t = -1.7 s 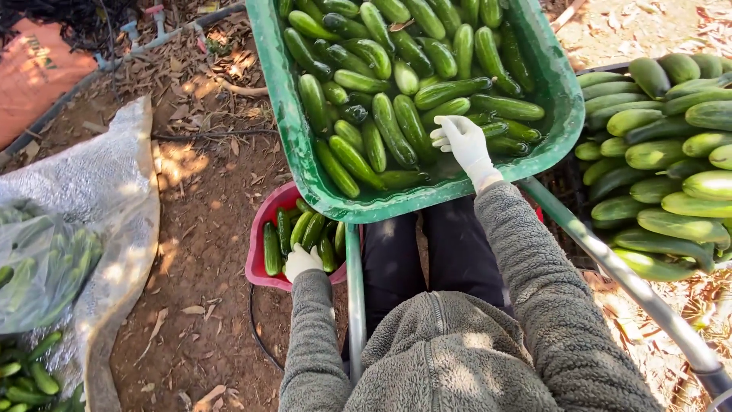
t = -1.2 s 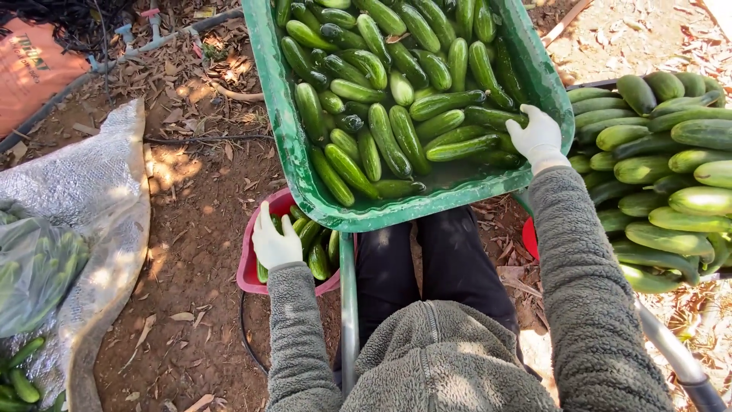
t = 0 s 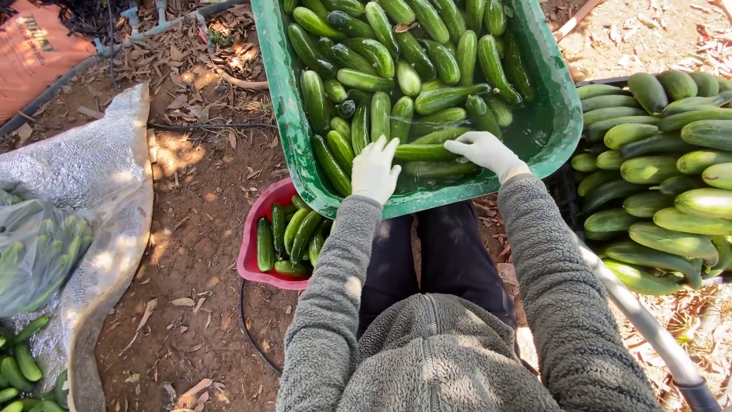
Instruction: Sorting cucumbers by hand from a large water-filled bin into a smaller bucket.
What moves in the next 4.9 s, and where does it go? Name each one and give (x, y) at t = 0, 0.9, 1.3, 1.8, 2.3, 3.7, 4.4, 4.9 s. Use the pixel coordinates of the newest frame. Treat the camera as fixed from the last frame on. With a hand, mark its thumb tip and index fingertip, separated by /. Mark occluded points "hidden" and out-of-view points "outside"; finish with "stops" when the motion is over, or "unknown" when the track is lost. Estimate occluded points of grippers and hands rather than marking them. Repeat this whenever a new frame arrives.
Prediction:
green cucumber: (424, 152) (426, 159) (418, 159) (416, 156) (417, 155) (420, 150) (420, 154) (398, 124)
left hand: (398, 167)/(398, 141) (414, 175)/(414, 156) (416, 171)/(407, 160) (412, 173)/(407, 158) (407, 149)/(405, 149) (420, 169)/(406, 152) (407, 175)/(402, 155) (391, 148)/(376, 131)
right hand: (441, 147)/(451, 146) (419, 167)/(439, 142) (425, 150)/(446, 138) (425, 165)/(430, 137) (418, 172)/(422, 146) (435, 125)/(436, 127) (428, 149)/(437, 135) (438, 140)/(448, 127)

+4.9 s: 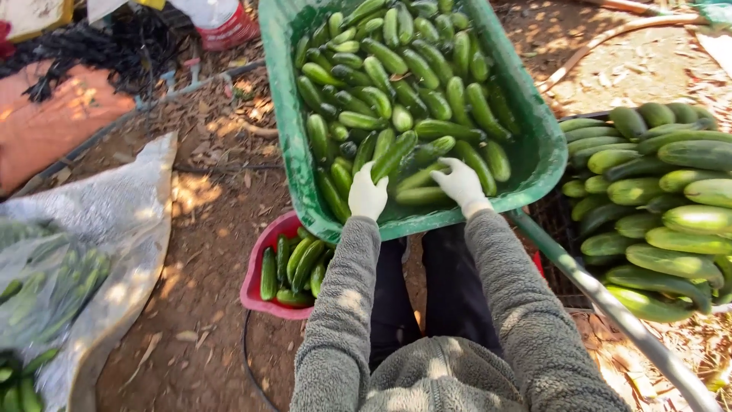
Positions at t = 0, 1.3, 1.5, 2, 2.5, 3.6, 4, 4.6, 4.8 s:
green cucumber: (393, 157) (321, 267) (325, 267) (308, 260) hidden hidden hidden hidden hidden
slender green cucumber: (420, 179) (420, 179) (420, 179) (413, 191) (406, 195) stops
left hand: (386, 177)/(373, 163) (325, 282)/(306, 269) (334, 280)/(319, 271) (321, 265)/(316, 266) (372, 211)/(375, 200) (396, 192)/(394, 180) (384, 178)/(387, 177) (395, 201)/(394, 181) (396, 197)/(391, 183)
right hand: (430, 171)/(440, 159) (441, 169)/(444, 168) (426, 177)/(436, 178) (423, 186)/(424, 171) (419, 183)/(413, 181) (418, 198)/(411, 180) stops

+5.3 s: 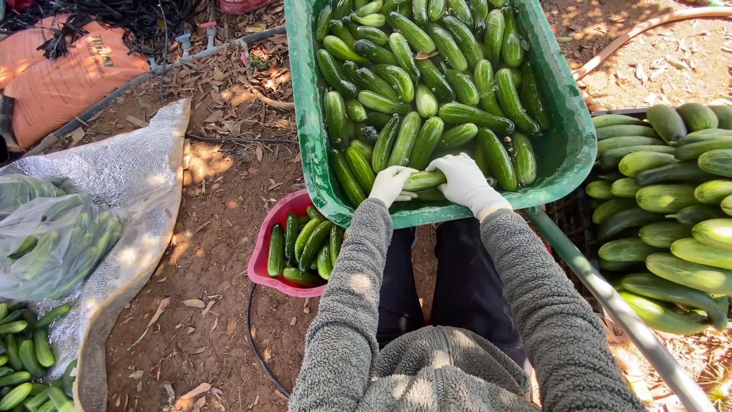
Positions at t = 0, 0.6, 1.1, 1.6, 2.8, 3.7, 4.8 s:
slender green cucumber: (423, 181) (423, 173) (426, 170) (427, 177) (428, 177) (434, 161) (289, 250)
left hand: (415, 166)/(414, 167) (416, 186)/(409, 163) (423, 185)/(416, 167) (417, 171)/(408, 176) (420, 189)/(409, 175) (430, 181)/(425, 173) (296, 260)/(278, 256)
right hand: (437, 187)/(429, 169) (428, 180)/(432, 162) (425, 174)/(431, 162) (438, 171)/(449, 160) (444, 170)/(455, 157) (458, 135)/(450, 137) (451, 140)/(445, 146)

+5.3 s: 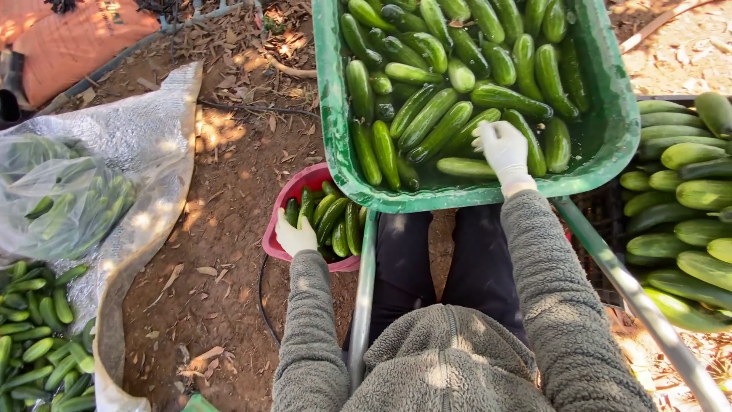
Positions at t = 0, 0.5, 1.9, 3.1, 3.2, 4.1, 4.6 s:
slender green cucumber: (307, 211) (308, 230) stops
light green cucumber: (469, 168) (463, 171) (462, 157) (464, 158) (466, 158) (306, 143) (327, 225)
left hand: (303, 217)/(279, 207) (417, 161)/(421, 143) (459, 179)/(446, 158) (450, 159)/(450, 154) (460, 172)/(450, 161) (316, 167)/(299, 157) (335, 240)/(318, 229)
right hand: (477, 125)/(478, 134) (452, 185)/(460, 165) (478, 137)/(491, 143) (461, 145)/(495, 122) (469, 139)/(493, 136) (493, 129)/(494, 130) (488, 127)/(491, 129)

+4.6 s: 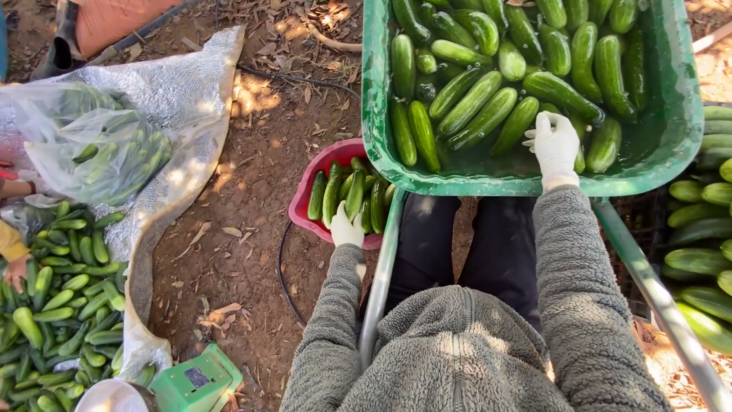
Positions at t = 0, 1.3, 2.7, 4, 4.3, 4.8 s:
dark green cucumber: hidden (539, 133) (524, 150) (462, 92) (301, 138) (317, 195)
left hand: (360, 214)/(344, 201) (448, 161)/(449, 130) (510, 146)/(507, 142) (456, 120)/(440, 85) (312, 158)/(289, 141) (321, 210)/(307, 197)
right hand: (537, 113)/(540, 115) (533, 128)/(547, 132) (530, 125)/(537, 137) (535, 127)/(539, 128) (548, 128)/(542, 124) (541, 127)/(544, 127)

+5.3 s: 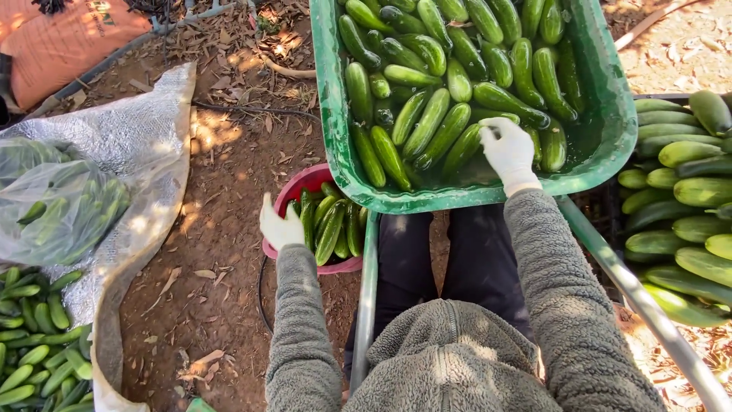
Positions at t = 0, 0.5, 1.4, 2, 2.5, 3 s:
thick green cucumber: (443, 136) (450, 133) (465, 149) (460, 162) (459, 161) (459, 155)
left hand: (291, 206)/(268, 193) (443, 157)/(438, 130) (451, 182)/(453, 154) (451, 183)/(447, 159) (452, 183)/(446, 157) (449, 173)/(445, 156)
right hand: (481, 130)/(481, 123) (466, 149)/(466, 143) (463, 139)/(490, 118) (476, 133)/(488, 145) (471, 138)/(486, 142) (463, 140)/(478, 138)

